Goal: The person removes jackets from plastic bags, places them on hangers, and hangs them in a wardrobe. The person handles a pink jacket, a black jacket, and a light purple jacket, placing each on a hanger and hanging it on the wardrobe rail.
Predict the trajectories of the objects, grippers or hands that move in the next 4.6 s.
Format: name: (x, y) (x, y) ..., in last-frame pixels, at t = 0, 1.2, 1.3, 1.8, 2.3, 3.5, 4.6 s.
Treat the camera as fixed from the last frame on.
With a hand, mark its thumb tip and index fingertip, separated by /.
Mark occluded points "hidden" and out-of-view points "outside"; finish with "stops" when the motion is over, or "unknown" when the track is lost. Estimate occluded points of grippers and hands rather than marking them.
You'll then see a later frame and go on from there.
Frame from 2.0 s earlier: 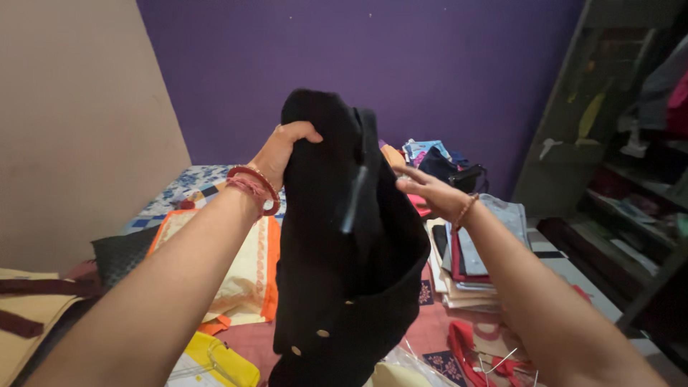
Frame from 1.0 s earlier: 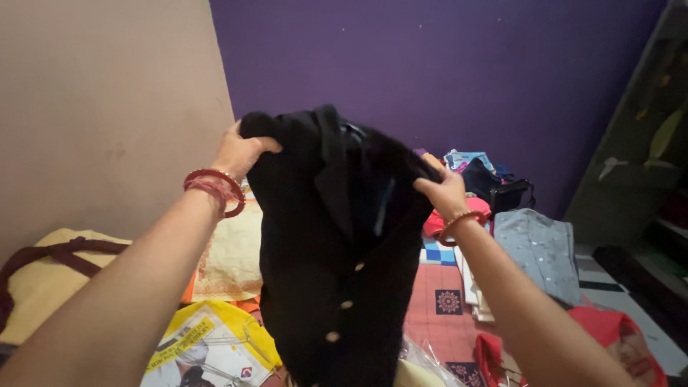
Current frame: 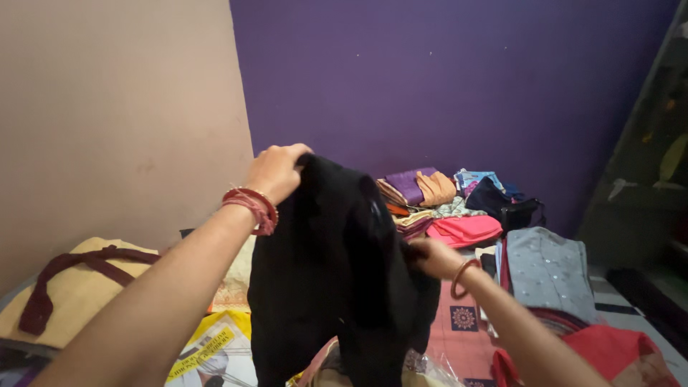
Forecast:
black blazer with gold buttons: (339, 277) (379, 279) (377, 285) (368, 285) (391, 231) outside outside
left hand: (299, 166)/(308, 156) (285, 146)/(272, 147) (288, 165)/(279, 165) (292, 180)/(279, 178) (310, 124)/(291, 123) (342, 365)/(339, 349) outside
right hand: (417, 261)/(403, 246) (523, 160)/(542, 172) (515, 177)/(530, 188) (487, 187)/(504, 195) (536, 134)/(557, 145) outside outside

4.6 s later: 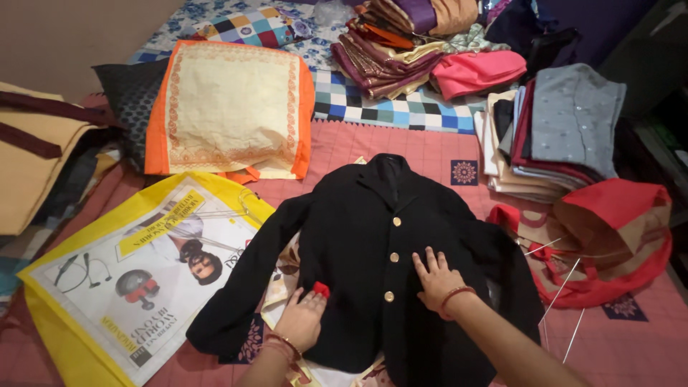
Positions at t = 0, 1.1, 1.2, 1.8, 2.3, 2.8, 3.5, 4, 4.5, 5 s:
black blazer with gold buttons: (387, 269) (387, 266) (386, 261) (371, 233) (355, 229) (346, 224) (352, 235) (360, 234) (368, 259) (368, 259)
left hand: (315, 319)/(321, 298) (405, 294)/(418, 268) (405, 288)/(415, 266) (325, 230)/(312, 211) (323, 213)/(314, 202) (337, 212)/(333, 193) (294, 205)/(276, 197) (334, 225)/(324, 202) (288, 213)/(287, 203) (218, 221)/(220, 220)
right hand: (421, 298)/(416, 254) (439, 318)/(456, 313) (438, 327)/(452, 308) (406, 249)/(419, 236) (392, 231)/(394, 214) (352, 219)/(351, 198) (406, 214)/(427, 211) (388, 237)/(401, 220) (400, 231)/(406, 226) (301, 241)/(305, 236)

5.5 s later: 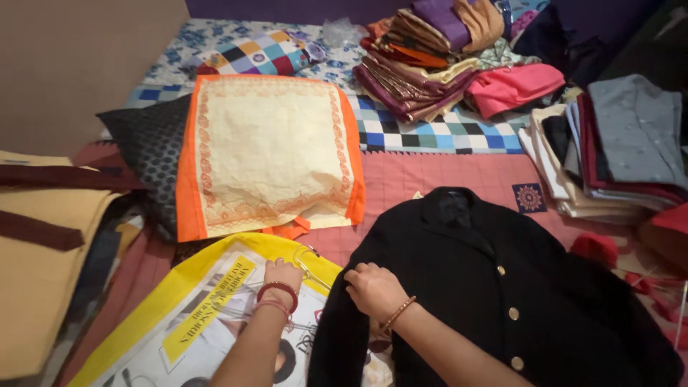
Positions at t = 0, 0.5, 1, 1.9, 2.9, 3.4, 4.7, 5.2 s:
black blazer with gold buttons: (489, 299) (489, 299) (489, 299) (489, 299) (416, 243) (416, 248) (419, 235) (417, 243)
metal wire hanger: (282, 292) (265, 293) (263, 189) (520, 154) (490, 158) (477, 166) (442, 165) (449, 168)
left hand: (293, 276)/(294, 278) (273, 280)/(275, 276) (272, 192)/(280, 190) (482, 141)/(468, 143) (399, 199)/(395, 200) (399, 210)/(389, 208) (420, 173)/(421, 171) (429, 180)/(427, 182)
right hand: (348, 290)/(350, 281) (329, 295)/(327, 285) (328, 239)/(326, 222) (492, 136)/(487, 140) (474, 157)/(473, 160) (464, 167)/(462, 170) (442, 199)/(452, 205) (447, 209)/(451, 217)

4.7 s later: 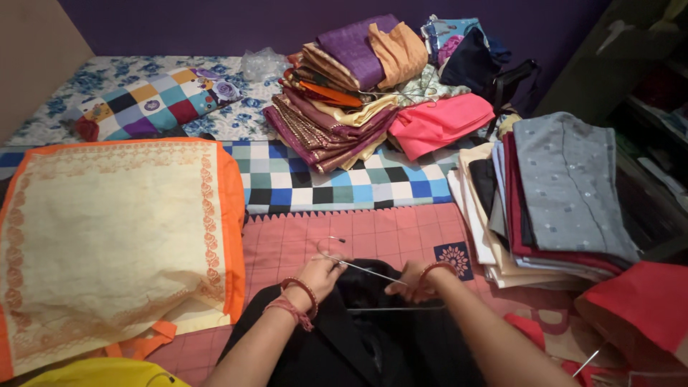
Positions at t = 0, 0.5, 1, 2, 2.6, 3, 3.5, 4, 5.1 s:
black blazer with gold buttons: (360, 335) (359, 344) (369, 331) (377, 305) (375, 292) (368, 284) (375, 293) outside hidden
metal wire hanger: (342, 286) (344, 299) (351, 282) (363, 251) (354, 248) (351, 242) (351, 220) (395, 168) hidden
left hand: (344, 265)/(349, 258) (351, 280)/(353, 279) (348, 261)/(354, 262) (368, 240)/(370, 236) (341, 270)/(325, 229) (311, 268)/(300, 222) (297, 240)/(278, 215) (206, 135)/(191, 92) unknown
right hand: (388, 288)/(405, 294) (400, 297)/(407, 305) (436, 275)/(440, 271) (432, 270)/(426, 263) (429, 246)/(436, 237) (439, 237)/(443, 220) (466, 215)/(480, 194) outside unknown

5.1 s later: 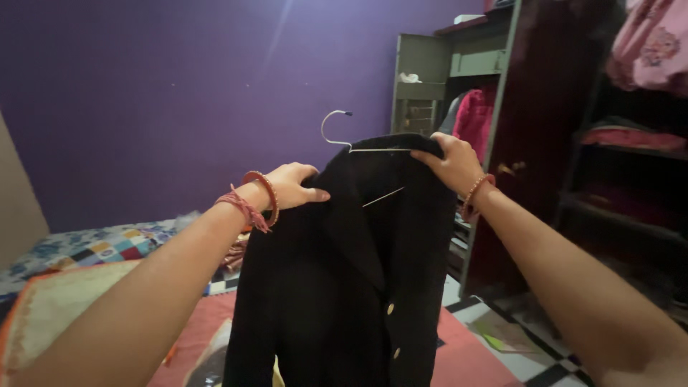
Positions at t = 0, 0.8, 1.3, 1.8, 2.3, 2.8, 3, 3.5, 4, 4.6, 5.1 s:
black blazer with gold buttons: (344, 274) (451, 266) (500, 228) (520, 205) (516, 185) (479, 178) (464, 171) (411, 159) (401, 146) (413, 132) (430, 127)
metal wire hanger: (356, 177) (447, 192) (500, 164) (517, 147) (496, 142) (461, 143) (445, 140) (409, 132) (403, 122) (421, 108) (433, 101)
left hand: (328, 196)/(315, 178) (417, 194)/(405, 175) (474, 171)/(459, 157) (494, 155)/(484, 142) (482, 150)/(477, 142) (448, 152)/(442, 151) (438, 149)/(432, 150) (401, 135)/(397, 134) (397, 124)/(393, 122) (413, 110)/(411, 104) (423, 104)/(429, 93)
right hand: (413, 153)/(427, 148) (527, 207)/(519, 199) (567, 165)/(561, 158) (578, 142)/(571, 139) (537, 130)/(533, 128) (490, 132)/(488, 129) (471, 128)/(468, 127) (431, 128)/(426, 125) (420, 119)/(418, 117) (441, 108)/(439, 104) (453, 100)/(453, 96)

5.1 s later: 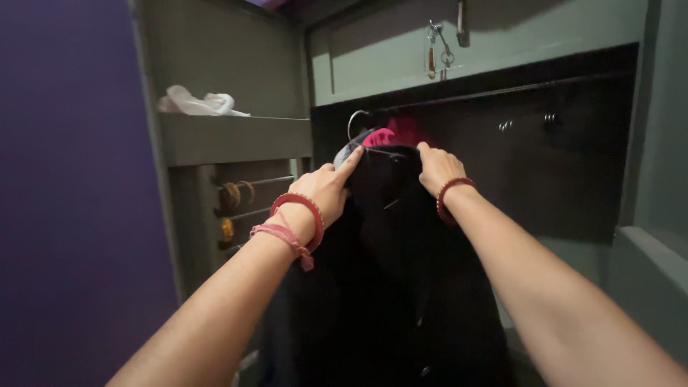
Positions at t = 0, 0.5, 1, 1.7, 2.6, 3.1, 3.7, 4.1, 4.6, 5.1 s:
black blazer with gold buttons: (382, 274) (395, 228) (395, 208) (378, 209) (400, 211) (407, 201) (425, 209) (421, 216) (419, 192) (424, 197)
metal wire hanger: (372, 175) (387, 151) (396, 144) (382, 143) (398, 145) (402, 135) (412, 152) (412, 165) (418, 119) (421, 131)
left hand: (344, 194)/(360, 149) (368, 161)/(379, 132) (370, 148)/(385, 127) (361, 136)/(376, 124) (374, 149)/(386, 129) (384, 148)/(397, 127) (406, 160)/(412, 149) (401, 175)/(412, 159) (407, 132)/(413, 127) (412, 142)/(420, 132)
right hand: (431, 167)/(424, 155) (433, 152)/(429, 142) (434, 147)/(431, 139) (423, 150)/(421, 147) (438, 141)/(432, 136) (445, 141)/(437, 127) (460, 158)/(455, 151) (457, 177)/(450, 169) (467, 136)/(464, 129) (450, 146)/(449, 134)

